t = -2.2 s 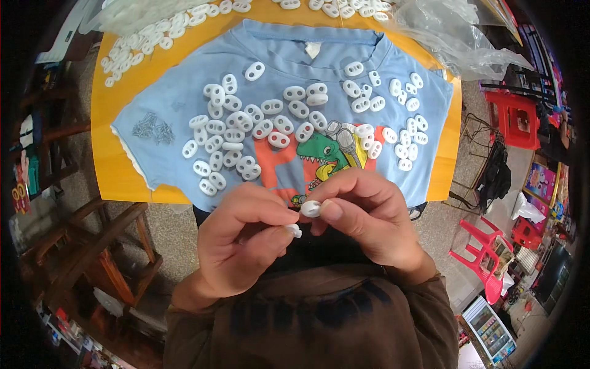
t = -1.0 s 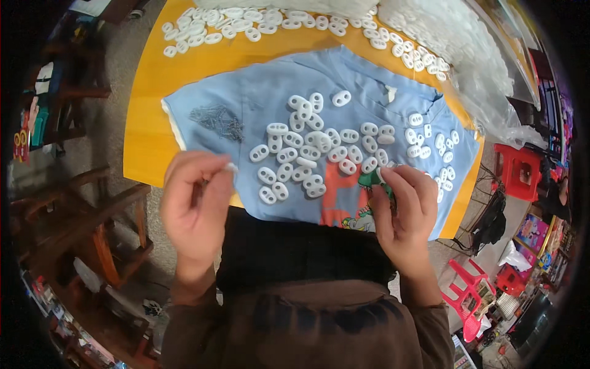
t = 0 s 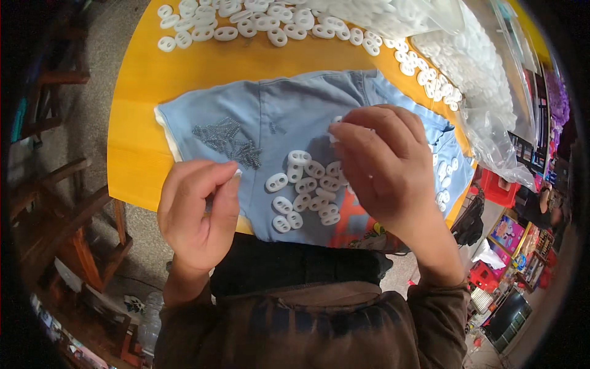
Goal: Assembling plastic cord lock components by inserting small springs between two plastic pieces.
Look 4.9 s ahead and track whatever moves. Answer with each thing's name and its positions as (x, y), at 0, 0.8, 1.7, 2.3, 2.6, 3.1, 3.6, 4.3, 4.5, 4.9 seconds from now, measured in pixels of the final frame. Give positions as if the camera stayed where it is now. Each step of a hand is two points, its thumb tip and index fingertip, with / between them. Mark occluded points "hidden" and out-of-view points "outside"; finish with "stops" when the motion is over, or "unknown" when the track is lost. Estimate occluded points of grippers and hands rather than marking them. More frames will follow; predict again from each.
white cord lock plunger: (238, 173) hidden hidden hidden (356, 324) (358, 327) (359, 323) (361, 297) (363, 278) (377, 255)
small metal spring: hidden hidden (359, 293) (366, 327) (367, 329) (367, 330) (363, 322) (367, 287) (368, 276) (381, 255)
left hand: (228, 177)/(229, 164) (228, 173)/(224, 161) (337, 283)/(357, 284) (345, 310)/(352, 316) (349, 323)/(356, 323) (354, 329)/(357, 324) (353, 325)/(357, 320) (355, 298)/(361, 293) (357, 279)/(363, 271) (372, 257)/(375, 246)
right hand: (350, 145)/(343, 127) (303, 126)/(308, 117) (367, 294)/(388, 271) (371, 327)/(385, 315) (372, 327)/(386, 318) (373, 330)/(386, 315) (366, 320)/(381, 319) (371, 298)/(382, 294) (381, 281)/(396, 276) (422, 219)/(438, 206)

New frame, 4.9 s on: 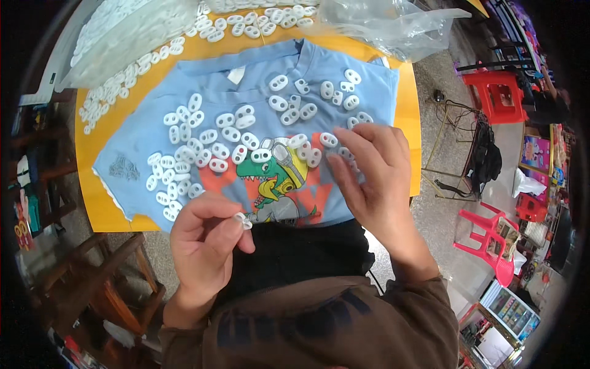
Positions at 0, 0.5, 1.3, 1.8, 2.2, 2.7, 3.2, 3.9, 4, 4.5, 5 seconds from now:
white cord lock plunger: (243, 220) (244, 221) (248, 230) (255, 233) (251, 228) (250, 226) (251, 225) (257, 232) (261, 234) (267, 240) (267, 242)
white oval cord lock housing: (328, 140) (326, 145) (269, 224) (262, 214) (258, 214) (250, 217) (251, 213) (258, 221) (261, 223) (264, 232) (264, 236)
left hand: (235, 223)/(232, 210) (234, 224)/(233, 210) (237, 232)/(237, 216) (247, 238)/(238, 226) (244, 233)/(235, 220) (243, 232)/(232, 219) (245, 235)/(231, 197) (247, 243)/(242, 197) (251, 244)/(246, 200) (265, 250)/(248, 219) (267, 255)/(251, 227)
right hand: (339, 161)/(344, 136) (338, 154)/(338, 142) (284, 215)/(276, 203) (277, 206)/(274, 196) (277, 210)/(276, 201) (263, 225)/(265, 210) (267, 223)/(259, 201) (270, 245)/(254, 209) (269, 248)/(254, 210) (268, 256)/(253, 218) (278, 255)/(256, 219)

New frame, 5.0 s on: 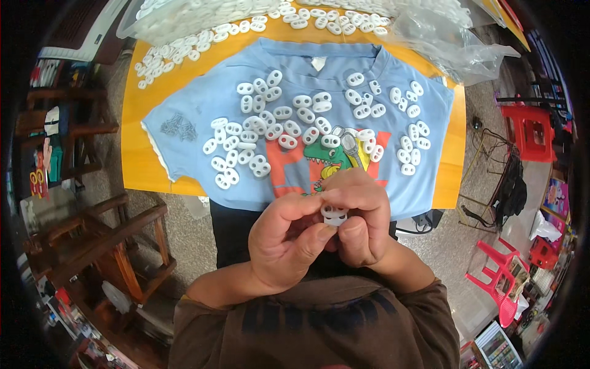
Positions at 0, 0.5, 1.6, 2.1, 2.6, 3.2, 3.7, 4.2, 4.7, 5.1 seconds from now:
white cord lock plunger: (334, 219) (335, 225) (237, 229) hidden hidden hidden hidden hidden hidden hidden
white oval cord lock housing: (335, 211) (335, 219) (237, 227) hidden hidden hidden hidden hidden hidden hidden
white cord lock plunger: (375, 88) (375, 88) (375, 88) (375, 88) (375, 88) (406, 69) (325, 206) (265, 210) (314, 193) (314, 191)
white oval cord lock housing: (377, 153) (377, 153) (377, 153) (377, 153) (377, 153) (377, 153) (377, 153) (377, 153) (382, 148) (378, 177)
left hand: (328, 233)/(320, 203) (332, 237)/(321, 215) (234, 233)/(228, 223) (126, 222)/(117, 216) (353, 121)/(372, 106) (366, 79)/(381, 70) (317, 226)/(326, 211) (267, 226)/(276, 211) (294, 213)/(298, 192) (297, 211)/(298, 193)
right hand: (345, 232)/(329, 195) (351, 233)/(326, 210) (287, 238)/(268, 228) (335, 230)/(323, 216) (413, 178)/(421, 164) (410, 181)/(417, 163) (420, 175)/(423, 163) (382, 181)/(385, 163) (379, 171)/(386, 145) (373, 193)/(381, 178)

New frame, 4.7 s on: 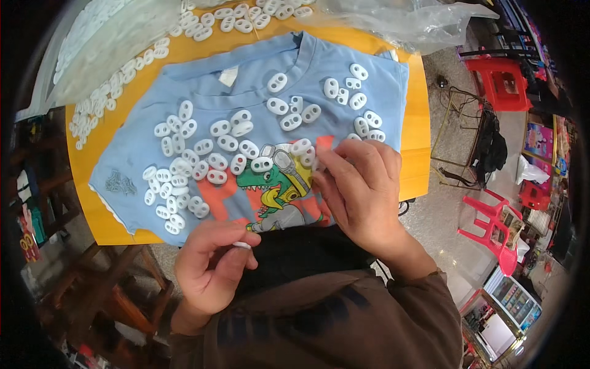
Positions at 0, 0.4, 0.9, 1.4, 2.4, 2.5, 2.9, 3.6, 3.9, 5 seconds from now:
white cord lock plunger: (242, 245) (243, 247) (228, 246) (214, 243) (127, 207) (127, 207) (136, 231) hidden hidden (287, 322)
white oval cord lock housing: (318, 164) (316, 207) (263, 237) (263, 179) stops
small metal spring: hidden hidden hidden hidden hidden hidden (158, 217) (274, 305) (288, 323) (293, 328)
left hand: (241, 250)/(236, 233) (241, 249)/(234, 237) (229, 254)/(222, 235) (214, 248)/(203, 236) (132, 213)/(117, 204) (132, 212)/(117, 204) (140, 233)/(126, 227) (267, 298)/(272, 302) (278, 312)/(276, 317) (288, 320)/(275, 321)
right hand: (328, 178)/(328, 152) (320, 213)/(322, 201) (272, 242)/(262, 224) (272, 184)/(245, 161) (147, 159)/(143, 149) (145, 157)/(142, 148) (166, 219)/(158, 210) (286, 306)/(276, 287) (296, 327)/(292, 314) (302, 328)/(299, 328)

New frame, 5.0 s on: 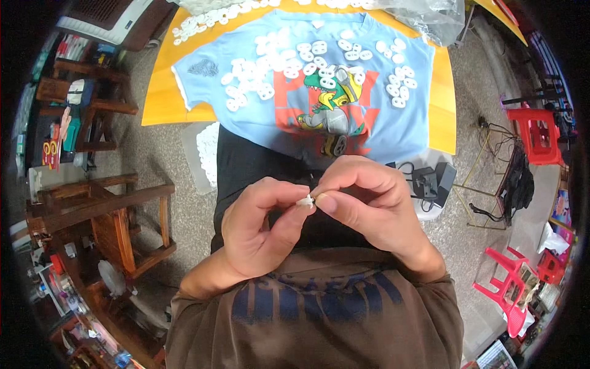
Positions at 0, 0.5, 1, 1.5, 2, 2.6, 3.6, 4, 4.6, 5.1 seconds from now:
white cord lock plunger: (307, 201) (311, 202) (312, 202) (318, 209) (314, 197) (313, 162) (296, 125) (300, 111) (321, 114) (335, 141)
small metal spring: (314, 198) (316, 200) (318, 201) (320, 199) (323, 198) (318, 159) (305, 125) (311, 111) (330, 114) (347, 143)
white oval cord lock housing: (357, 70) (357, 70) (357, 70) (357, 70) (357, 70) (357, 70) (355, 74) (348, 83) (344, 108) (361, 130)
left hand: (307, 207)/(296, 188) (305, 209)/(303, 190) (307, 212)/(307, 186) (310, 214)/(314, 192) (310, 208)/(310, 185) (308, 171)/(311, 151) (291, 134)/(291, 112) (295, 121)/(294, 97) (314, 120)/(314, 102) (327, 148)/(326, 126)
right hand: (324, 201)/(320, 200) (326, 204)/(321, 202) (325, 207)/(323, 203) (325, 209)/(325, 202) (327, 204)/(324, 192) (324, 157)/(323, 154) (365, 85)/(363, 69) (359, 89)/(351, 78) (351, 119)/(341, 96) (371, 147)/(361, 127)

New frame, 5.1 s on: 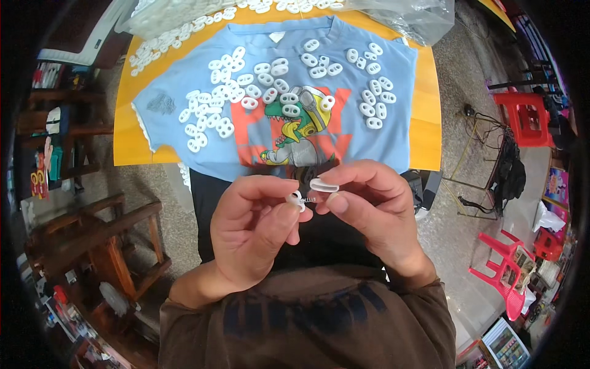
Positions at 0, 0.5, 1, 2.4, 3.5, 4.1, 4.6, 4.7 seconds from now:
white cord lock plunger: (295, 200) (306, 234) (301, 229) (313, 228) (321, 229) (325, 238) (322, 234) (320, 233)
small metal spring: (309, 200) (320, 232) (313, 227) (325, 227) hidden hidden hidden hidden
white oval cord lock housing: (324, 185) (334, 218) (331, 218) (339, 227) (333, 222) (330, 228) stops
left hand: (286, 210)/(285, 182) (299, 241)/(291, 217) (293, 238)/(287, 211) (311, 236)/(306, 210) (314, 242)/(314, 200) (313, 249)/(317, 204) (317, 243)/(318, 205) (315, 242)/(316, 205)
right hand: (337, 203)/(325, 180) (349, 227)/(339, 206) (347, 228)/(333, 200) (347, 222)/(330, 209) (339, 235)/(336, 210) (332, 252)/(327, 216) (340, 239)/(331, 220) (338, 236)/(331, 220)

